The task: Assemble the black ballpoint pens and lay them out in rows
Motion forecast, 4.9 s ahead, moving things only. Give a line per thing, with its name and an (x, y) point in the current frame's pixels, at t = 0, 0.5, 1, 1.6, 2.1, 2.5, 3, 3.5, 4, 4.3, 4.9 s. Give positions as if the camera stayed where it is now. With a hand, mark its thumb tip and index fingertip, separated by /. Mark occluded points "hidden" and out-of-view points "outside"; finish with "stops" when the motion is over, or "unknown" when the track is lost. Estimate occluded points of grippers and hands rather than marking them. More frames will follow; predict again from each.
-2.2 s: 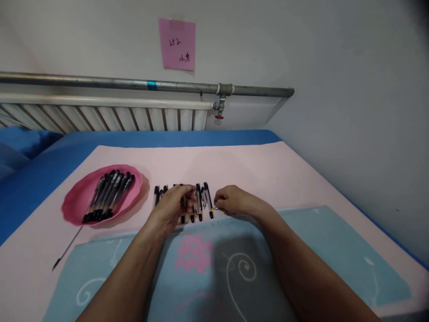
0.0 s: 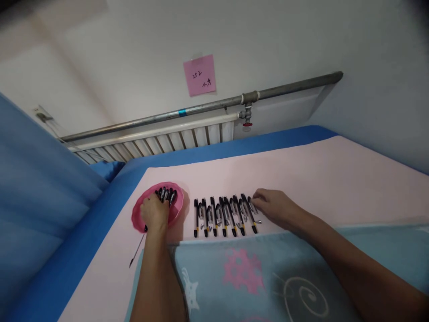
black ballpoint pen (clear barrel): hidden (162, 202) (186, 205) (234, 212) (238, 217) (236, 216) (236, 214) (235, 211) (236, 213) (239, 212) (253, 213)
thin black ink refill: hidden hidden hidden hidden hidden hidden hidden hidden hidden (215, 195) (204, 192)
clear and black pen cap: hidden hidden hidden (216, 193) (209, 215) (208, 212) (207, 212) (207, 211) (207, 210) (201, 206) hidden
right hand: (253, 199)/(253, 204) (254, 200)/(254, 204) (251, 193)/(249, 198) (238, 219)/(236, 223) (236, 216)/(238, 224) (234, 215)/(237, 219) (234, 215)/(237, 216) (233, 209)/(233, 215) (234, 209)/(234, 216) (235, 210)/(236, 212) (246, 204)/(242, 206)

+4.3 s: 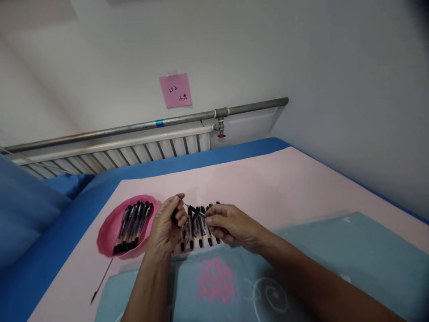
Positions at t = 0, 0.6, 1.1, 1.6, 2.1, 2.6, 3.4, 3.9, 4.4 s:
black ballpoint pen (clear barrel): (209, 221) (223, 220) (234, 216) stops
thin black ink refill: (188, 206) (178, 203) (189, 211) (194, 213) (200, 214) (225, 228) (237, 214) stops
clear and black pen cap: (174, 218) hidden hidden hidden hidden hidden hidden (201, 235) (206, 234)
left hand: (178, 197)/(180, 195) (163, 196)/(162, 196) (177, 200)/(176, 199) (181, 201)/(180, 201) (189, 203)/(188, 202) (208, 208)/(208, 209) (206, 210)/(206, 209) (208, 217)/(209, 209) (211, 220)/(213, 206)
right hand: (207, 219)/(208, 221) (218, 212)/(215, 214) (233, 210)/(231, 209) (233, 211)/(230, 212) (230, 206)/(228, 209) (221, 221)/(218, 222) (236, 211)/(234, 212) (231, 204)/(227, 205) (214, 226)/(205, 225)

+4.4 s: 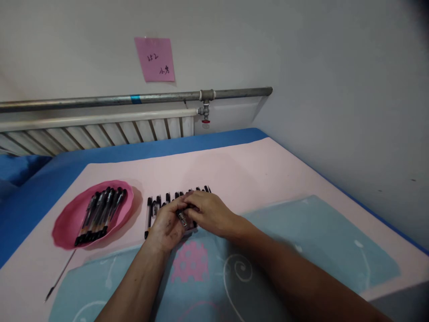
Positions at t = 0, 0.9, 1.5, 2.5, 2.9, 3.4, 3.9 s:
black ballpoint pen (clear barrel): hidden hidden hidden hidden (100, 205) (91, 199) (190, 204)
clear and black pen cap: (183, 218) (177, 217) (185, 213) (215, 196) stops
clear and black pen cap: hidden hidden hidden hidden hidden (84, 178) (174, 185)
left hand: (188, 205)/(192, 190) (186, 204)/(187, 195) (186, 197)/(186, 189) (112, 204)/(107, 204) (108, 200)/(101, 202) (99, 190)/(98, 190) (177, 188)/(179, 187)
right hand: (191, 210)/(182, 209) (225, 208)/(223, 210) (193, 212)/(191, 215) (216, 191)/(217, 197) (216, 191)/(217, 196) (214, 185)/(213, 190) (191, 211)/(191, 217)

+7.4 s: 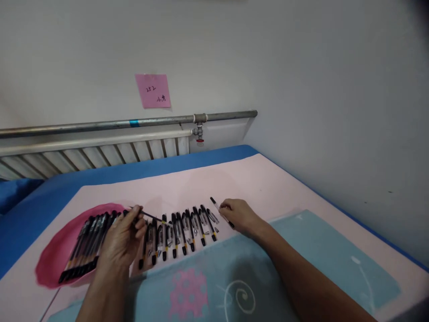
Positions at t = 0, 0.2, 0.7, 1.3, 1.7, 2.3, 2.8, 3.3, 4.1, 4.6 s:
black ballpoint pen (clear barrel): (223, 213) (219, 216) (216, 219) stops
thin black ink refill: (155, 217) (160, 220) (163, 220) (201, 233) (221, 208) (220, 219) stops
clear and black pen cap: hidden (135, 213) (142, 215) (176, 221) (175, 221) (178, 235) (184, 238) (183, 235) (186, 239) (189, 239)
right hand: (222, 209)/(219, 211) (220, 213)/(217, 215) (217, 214)/(214, 215) (206, 228)/(203, 235) (222, 208)/(219, 209) (221, 211)/(217, 214) (194, 237)/(189, 236) (229, 219)/(225, 223) (227, 222)/(222, 225) (227, 222)/(221, 225)

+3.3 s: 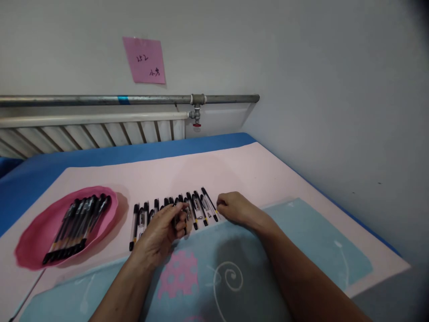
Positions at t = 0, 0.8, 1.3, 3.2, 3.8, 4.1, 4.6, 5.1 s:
black ballpoint pen (clear barrel): hidden hidden hidden hidden (83, 208) (136, 200) (181, 219) (185, 226)
clear and black pen cap: (176, 219) (179, 223) (181, 223) (212, 198) stops
clear and black pen cap: hidden hidden hidden hidden hidden (122, 176) (163, 194) (146, 205)
right hand: (223, 205)/(219, 209) (221, 208)/(215, 211) (220, 208)/(215, 210) (215, 193)/(215, 197) (215, 192)/(215, 198) (200, 202)/(196, 208) (187, 228)/(189, 234) (187, 227)/(190, 235)

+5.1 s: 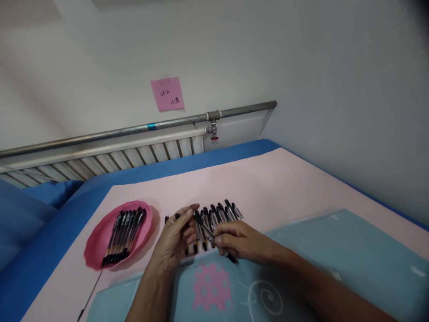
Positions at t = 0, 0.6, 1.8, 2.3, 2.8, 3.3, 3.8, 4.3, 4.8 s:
black ballpoint pen (clear barrel): (213, 238) (213, 238) (213, 232) (215, 226) (240, 205) (244, 215) hidden hidden hidden
thin black ink refill: hidden hidden hidden (192, 207) (174, 211) (187, 218) (222, 233) (249, 209) (248, 217)
clear and black pen cap: (178, 217) (176, 217) (175, 218) (163, 214) (151, 220) (158, 219) (186, 221) (185, 221) (189, 221)
left hand: (190, 209)/(193, 206) (190, 208)/(193, 208) (191, 208)/(192, 209) (180, 208)/(178, 204) (158, 205)/(158, 205) (170, 207)/(170, 207) (201, 215)/(199, 217) (202, 216)/(197, 218) (205, 219)/(201, 218)
right hand: (216, 239)/(219, 248) (215, 239)/(217, 246) (214, 237)/(217, 237) (216, 231)/(219, 234) (240, 207)/(237, 210) (244, 211)/(243, 212) (231, 226)/(227, 231) (249, 207)/(245, 207) (248, 209)/(246, 212)

